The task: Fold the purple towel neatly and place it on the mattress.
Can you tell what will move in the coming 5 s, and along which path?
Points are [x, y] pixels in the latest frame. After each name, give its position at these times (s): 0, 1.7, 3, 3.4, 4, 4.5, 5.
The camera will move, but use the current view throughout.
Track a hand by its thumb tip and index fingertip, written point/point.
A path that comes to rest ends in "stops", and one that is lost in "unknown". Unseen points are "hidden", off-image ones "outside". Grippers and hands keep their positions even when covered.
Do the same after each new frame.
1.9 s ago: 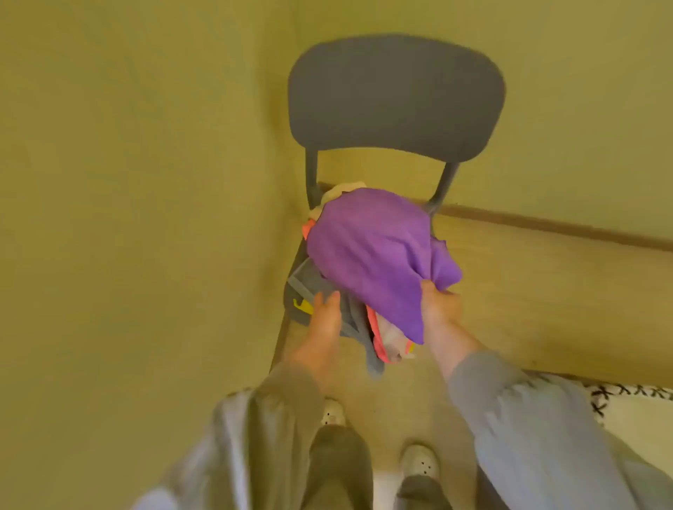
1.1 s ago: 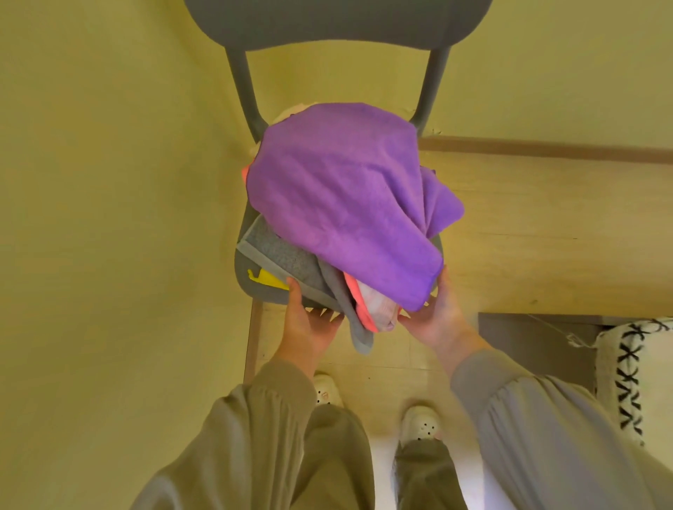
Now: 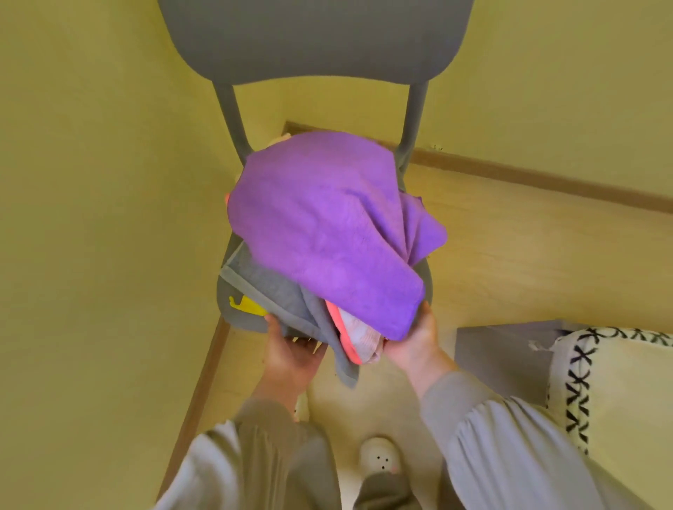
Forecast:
gray plastic chair: [318, 47] [391, 441] outside stops
purple towel: [328, 223] [328, 223] [370, 321] [377, 321] [407, 231] [368, 271] [264, 304]
left hand: [274, 308]/[306, 304] outside outside outside unknown
right hand: [413, 294]/[387, 284] outside outside outside unknown

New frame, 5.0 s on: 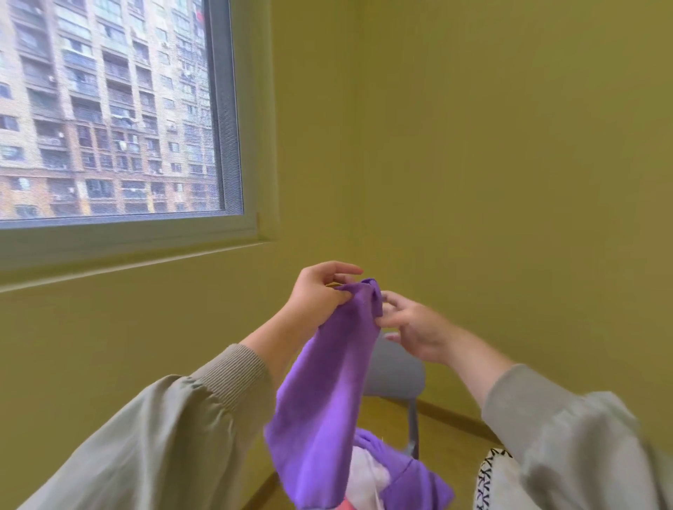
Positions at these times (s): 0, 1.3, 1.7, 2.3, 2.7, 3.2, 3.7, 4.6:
purple towel: [328, 394] [349, 347] [363, 337] [439, 461] [437, 404] [468, 478] outside outside
left hand: [342, 299]/[361, 275] [337, 259]/[338, 266] [314, 256]/[319, 275] [357, 268]/[379, 286] [349, 258]/[365, 271] [354, 321]/[373, 335] [439, 426]/[444, 446] [463, 496]/[474, 509]
right hand: [371, 324]/[358, 302] [365, 280]/[375, 279] [389, 298]/[386, 298] [470, 312]/[456, 322] [579, 316]/[558, 306] [580, 349]/[613, 358] [618, 469]/[631, 485] outside

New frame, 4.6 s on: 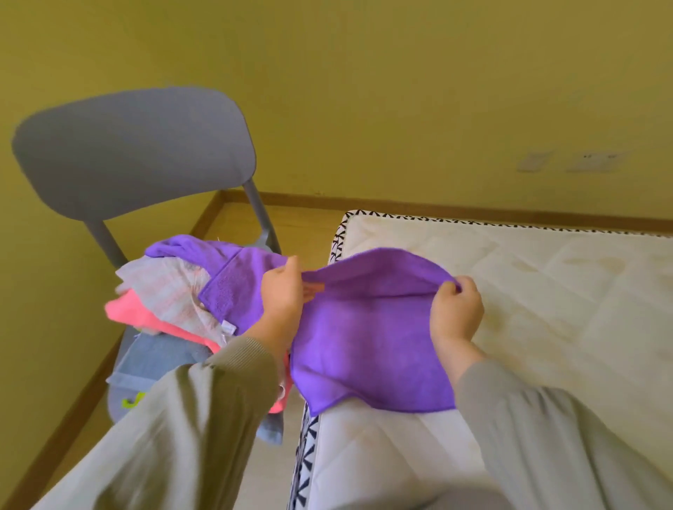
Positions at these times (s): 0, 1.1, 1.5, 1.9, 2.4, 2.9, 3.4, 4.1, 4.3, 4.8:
purple towel: [375, 331] [385, 333] [386, 345] [386, 354] [389, 358] [387, 363] [389, 361] stops
left hand: [298, 263]/[309, 273] [316, 351]/[319, 328] [309, 374]/[313, 352] [320, 388]/[324, 362] [313, 417]/[320, 413] [319, 429]/[322, 432] [383, 389]/[375, 351] [389, 393]/[373, 352] [376, 367]/[366, 336] [378, 355]/[368, 321]
right hand: [454, 287]/[443, 286] [468, 330]/[472, 312] [481, 334]/[496, 325] [394, 369]/[392, 340] [406, 380]/[391, 382] [409, 400]/[393, 410] [459, 366]/[472, 356] [477, 356]/[479, 356] [463, 358]/[482, 350] [451, 307]/[451, 311]

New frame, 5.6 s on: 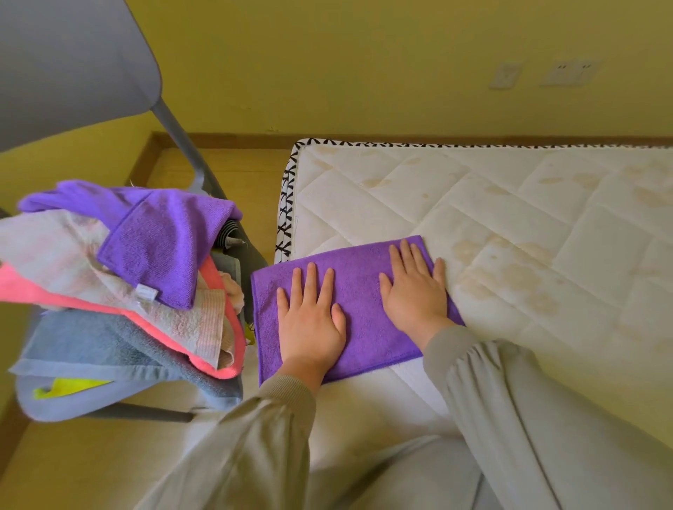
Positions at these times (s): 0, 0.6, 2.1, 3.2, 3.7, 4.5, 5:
purple towel: [357, 308] [350, 309] [354, 312] [83, 436] hidden hidden outside
left hand: [335, 302]/[327, 266] [297, 306]/[271, 276] [346, 282]/[332, 247] unknown
right hand: [384, 273]/[396, 244] [336, 301]/[346, 266] [401, 252]/[381, 227] [70, 105]/[164, 151] unknown

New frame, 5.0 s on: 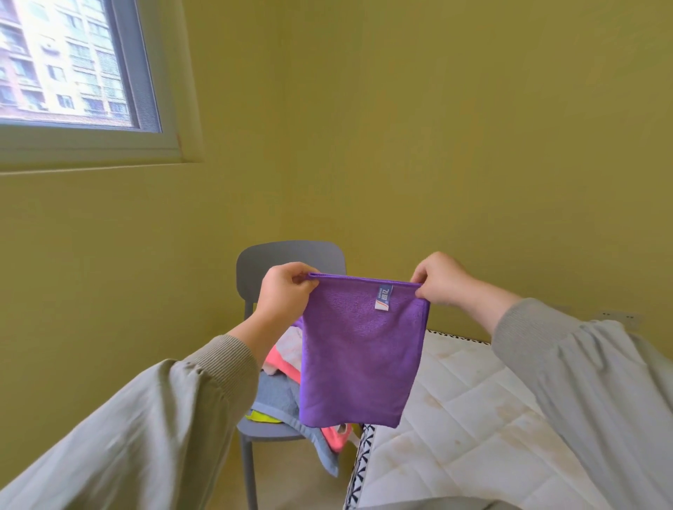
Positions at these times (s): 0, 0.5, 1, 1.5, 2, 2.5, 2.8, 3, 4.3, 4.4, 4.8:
purple towel: [362, 350] [397, 374] [410, 396] [415, 392] [414, 409] [415, 412] [414, 410] [412, 410] [414, 418] stops
left hand: [311, 280]/[320, 278] [342, 325]/[338, 330] [365, 347]/[375, 348] [384, 350]/[388, 350] [375, 410]/[385, 406] [376, 425]/[385, 423] [379, 418]/[383, 412] [388, 396]/[393, 382] [397, 415]/[387, 390] stops
right hand: [424, 288]/[410, 291] [448, 326]/[447, 324] [454, 353]/[455, 355] [441, 349]/[438, 354] [460, 434]/[451, 423] [459, 441]/[450, 432] [454, 426]/[453, 417] [432, 400]/[435, 374] [434, 408]/[454, 394] [438, 406]/[456, 397] [442, 411]/[444, 412]

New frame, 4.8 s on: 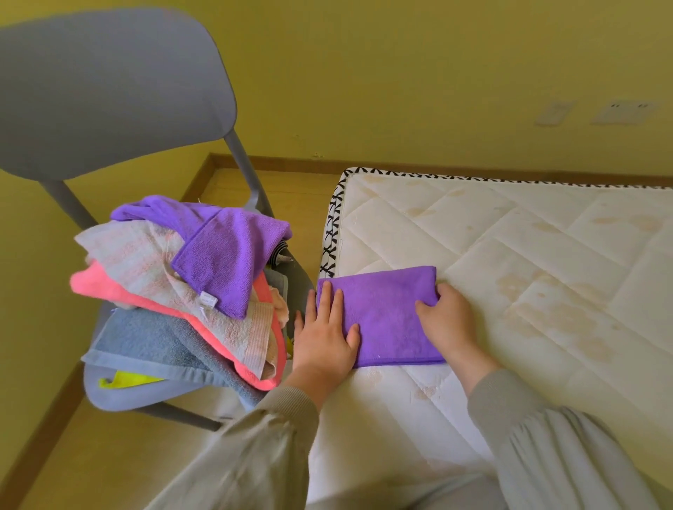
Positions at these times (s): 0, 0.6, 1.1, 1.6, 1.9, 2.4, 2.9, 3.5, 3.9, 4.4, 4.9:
purple towel: [381, 317] [372, 313] [396, 350] [396, 379] [391, 376] [389, 347] [386, 337] [387, 361] [384, 361] [382, 353] [392, 357]
left hand: [355, 320]/[338, 286] [359, 287]/[357, 260] [363, 280]/[376, 283] [347, 353]/[360, 334] [348, 357]/[333, 369] [351, 303]/[342, 320] [341, 336]/[346, 325] [332, 354]/[333, 361] [347, 370]/[338, 358] [337, 369]/[332, 347] [372, 346]/[366, 306]
right hand: [421, 301]/[424, 302] [392, 273]/[391, 263] [530, 251]/[450, 313] [423, 338]/[414, 342] [424, 357]/[412, 350] [423, 336]/[428, 317] [414, 333]/[410, 322] [445, 335]/[429, 345] [418, 368]/[420, 361] [421, 357]/[428, 326] [430, 362]/[427, 334]

